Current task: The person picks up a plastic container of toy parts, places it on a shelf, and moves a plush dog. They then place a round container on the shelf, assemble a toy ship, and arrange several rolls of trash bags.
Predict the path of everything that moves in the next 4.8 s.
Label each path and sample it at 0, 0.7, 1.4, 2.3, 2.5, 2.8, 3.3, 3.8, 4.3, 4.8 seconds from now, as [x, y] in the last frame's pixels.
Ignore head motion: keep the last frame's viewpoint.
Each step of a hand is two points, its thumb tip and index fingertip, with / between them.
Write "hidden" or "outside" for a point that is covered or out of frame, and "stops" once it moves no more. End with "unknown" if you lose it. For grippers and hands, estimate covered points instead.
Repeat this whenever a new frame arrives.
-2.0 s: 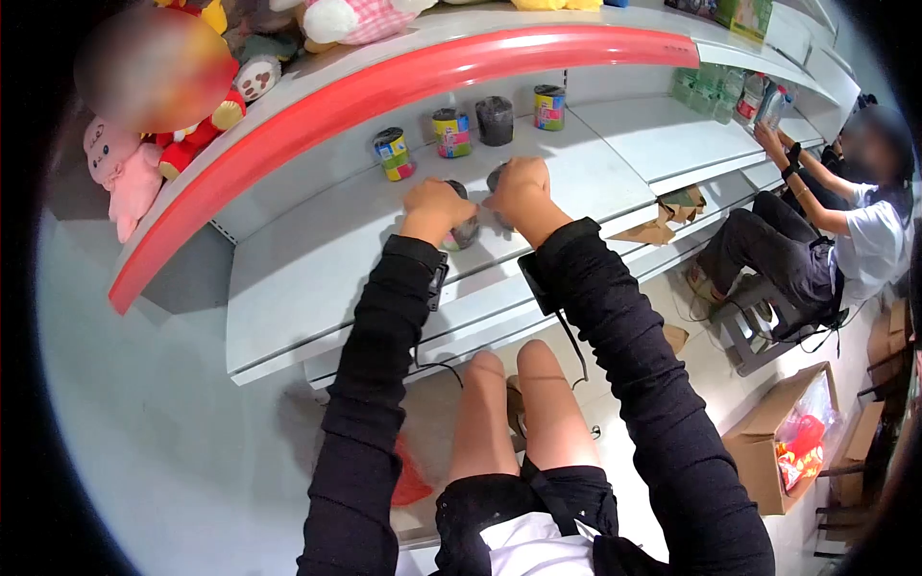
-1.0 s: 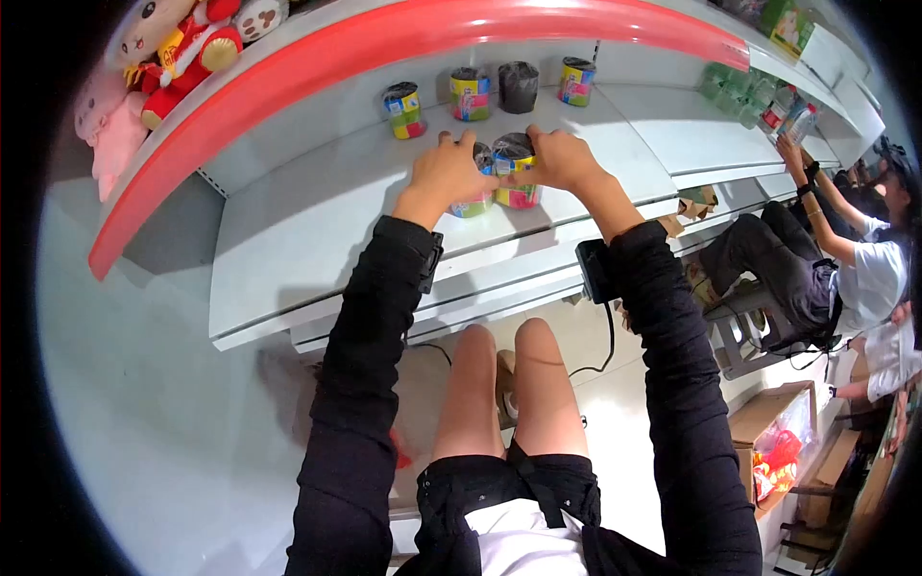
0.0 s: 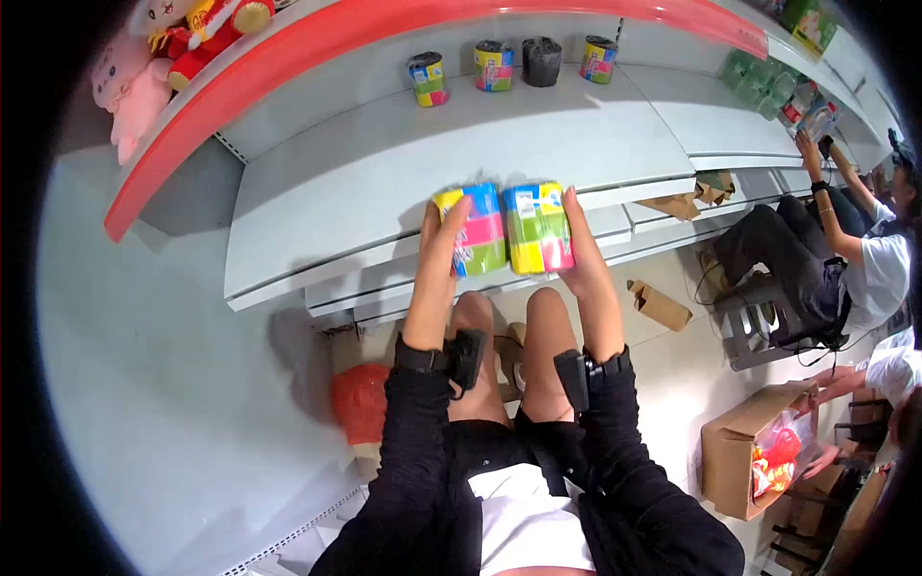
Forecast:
large trash bag roll with colorful label: [474, 229] [489, 289] [492, 295] [490, 305] [490, 304] [486, 302] [483, 303] [494, 307] [493, 308] [448, 292]
large trash bag roll with colorful label: [537, 228] [552, 281] [563, 287] [563, 289] [560, 290] [559, 297] [549, 302] [557, 299] stops
left hand: [460, 200]/[461, 191] [457, 259]/[472, 257] [498, 294]/[469, 239] [493, 348]/[483, 249] [479, 333]/[476, 248] [451, 288]/[464, 247] [443, 271]/[463, 247] [518, 329]/[479, 245] [488, 299]/[475, 252] [389, 288]/[406, 255]
right hand: [568, 187]/[530, 193] [573, 246]/[548, 244] [555, 289]/[560, 241] [546, 329]/[551, 246] [549, 321]/[550, 246] [564, 274]/[554, 258] [547, 267]/[541, 264] [555, 264]/[546, 263] [552, 262]/[545, 260] [559, 267]/[550, 265]

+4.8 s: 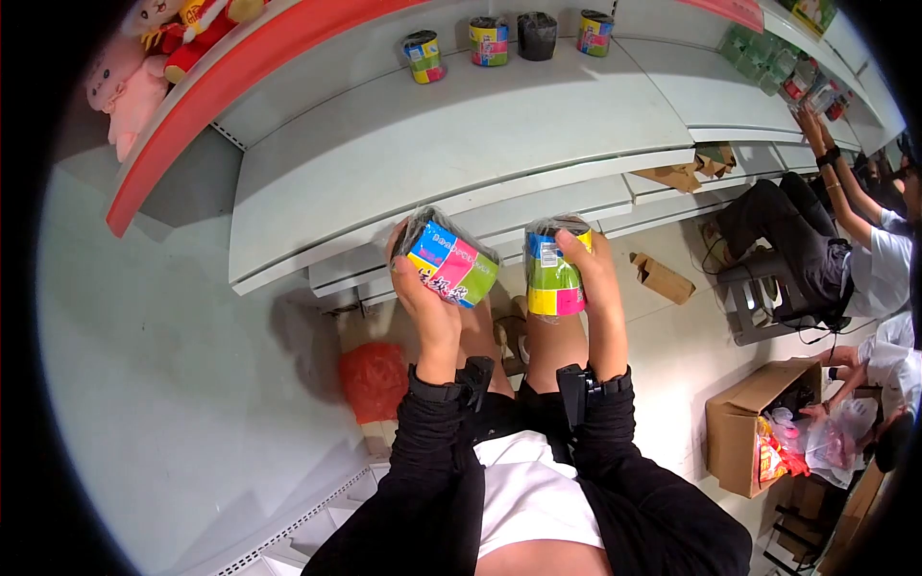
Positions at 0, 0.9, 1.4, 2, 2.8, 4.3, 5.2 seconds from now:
large trash bag roll with colorful label: [449, 261] [437, 254] [438, 262] [450, 234] hidden hidden hidden
large trash bag roll with colorful label: [558, 268] [525, 267] [525, 272] [518, 219] hidden hidden hidden
left hand: [391, 258]/[408, 227] [371, 251]/[405, 222] [378, 254]/[406, 224] [457, 231]/[432, 177] unknown
right hand: [559, 233]/[550, 232] [513, 238]/[515, 225] [515, 242]/[516, 229] [497, 214]/[511, 181] unknown

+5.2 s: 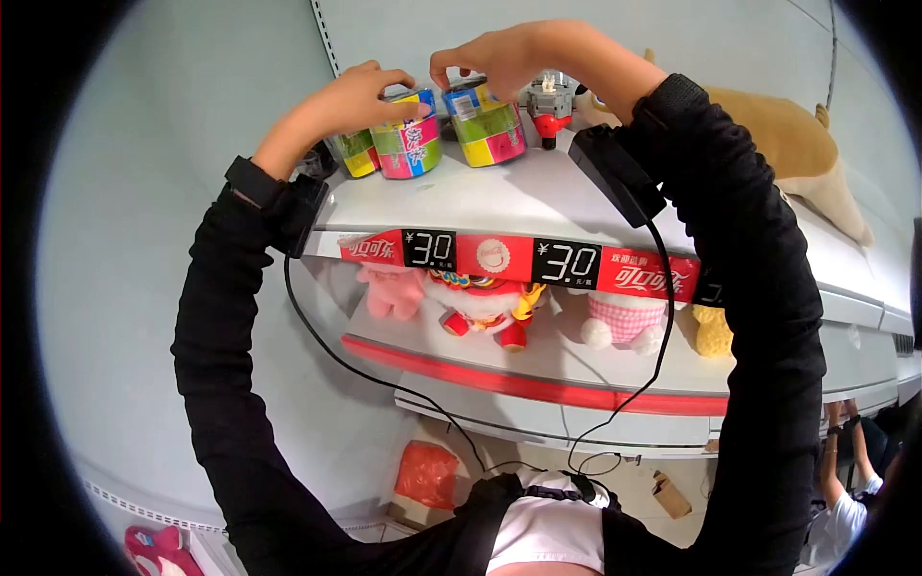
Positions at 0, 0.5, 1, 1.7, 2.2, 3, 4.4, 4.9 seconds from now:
black trash bag roll with colorful label: [317, 160] [317, 160] [317, 160] [317, 160] [317, 160] [317, 160] [299, 156] [302, 155]
left hand: [420, 115]/[409, 87] [432, 105]/[394, 93] [398, 114]/[424, 87] [403, 98]/[416, 70] [358, 114]/[344, 102] [351, 132]/[370, 95] [280, 157]/[308, 120] [291, 145]/[300, 123]
right hand: [510, 98]/[447, 85] [506, 93]/[452, 80] [496, 128]/[467, 72] [467, 129]/[482, 67] [458, 135]/[477, 73] [462, 130]/[474, 76] stops

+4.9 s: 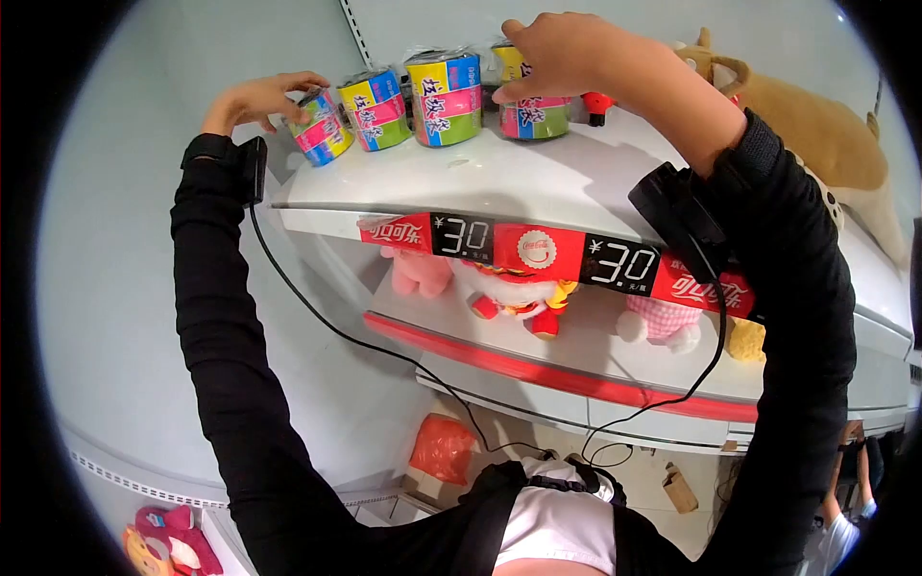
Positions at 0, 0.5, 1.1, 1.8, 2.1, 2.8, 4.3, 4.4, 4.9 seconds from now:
black trash bag roll with colorful label: [317, 128] [318, 129] [311, 132] [285, 155] [287, 115] [324, 122] [330, 134] stops
left hand: [307, 117]/[317, 92] [330, 103]/[330, 81] [309, 129]/[318, 97] [274, 166]/[279, 134] [296, 123]/[281, 101] [332, 135]/[330, 109] [385, 103]/[386, 62] [390, 100]/[391, 62] [389, 102]/[391, 43]

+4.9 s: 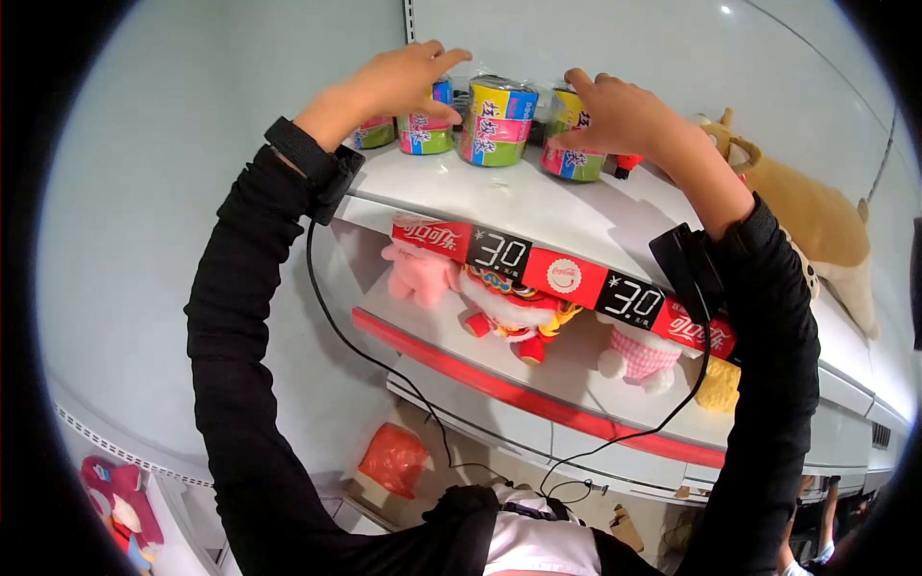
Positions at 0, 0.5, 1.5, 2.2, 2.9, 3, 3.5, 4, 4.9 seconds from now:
large trash bag roll with colorful label: [575, 137] [602, 172] hidden hidden hidden hidden hidden hidden hidden
trash bag roll with colorful label: [426, 118] [504, 166] hidden hidden hidden hidden hidden hidden hidden
small trash bag roll with colorful label: hidden hidden hidden [580, 397] hidden hidden hidden [570, 403] [555, 420]
trash bag roll with colorful label: hidden hidden hidden [611, 409] hidden hidden hidden [593, 402] [580, 418]
black trash bag roll with colorful label: hidden hidden hidden [634, 413] hidden hidden hidden [611, 414] [594, 443]
small trash bag roll with colorful label: hidden hidden hidden [659, 428] hidden hidden hidden [632, 409] hidden
left hand: [448, 114]/[463, 59] [524, 207]/[559, 106] [563, 455]/[570, 454] [554, 423]/[561, 416] unknown
right hand: [555, 145]/[574, 83] [607, 178]/[630, 84] [615, 475]/[614, 464] [631, 470]/[630, 465] [661, 412]/[677, 391] unknown

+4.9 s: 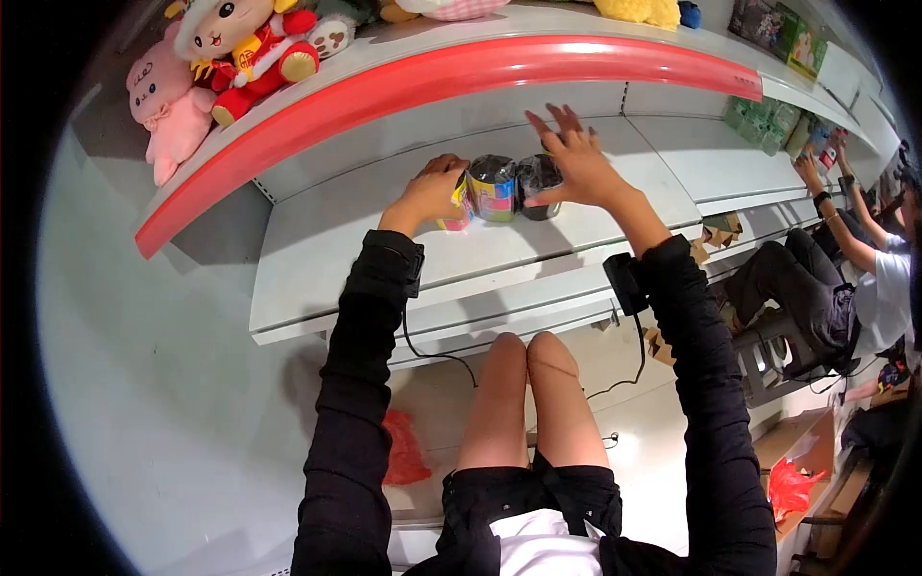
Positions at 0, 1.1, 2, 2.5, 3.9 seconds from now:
small trash bag roll with colorful label: hidden [564, 151] [564, 151] [564, 151] [572, 168]
left hand: [459, 212]/[467, 166] [454, 219]/[471, 168] [484, 201]/[473, 161] [483, 198]/[471, 163] [487, 174]/[462, 158]
right hand: [532, 203]/[530, 120] [510, 190]/[487, 151] [530, 183]/[552, 162] [563, 189]/[542, 159] [580, 172]/[571, 148]

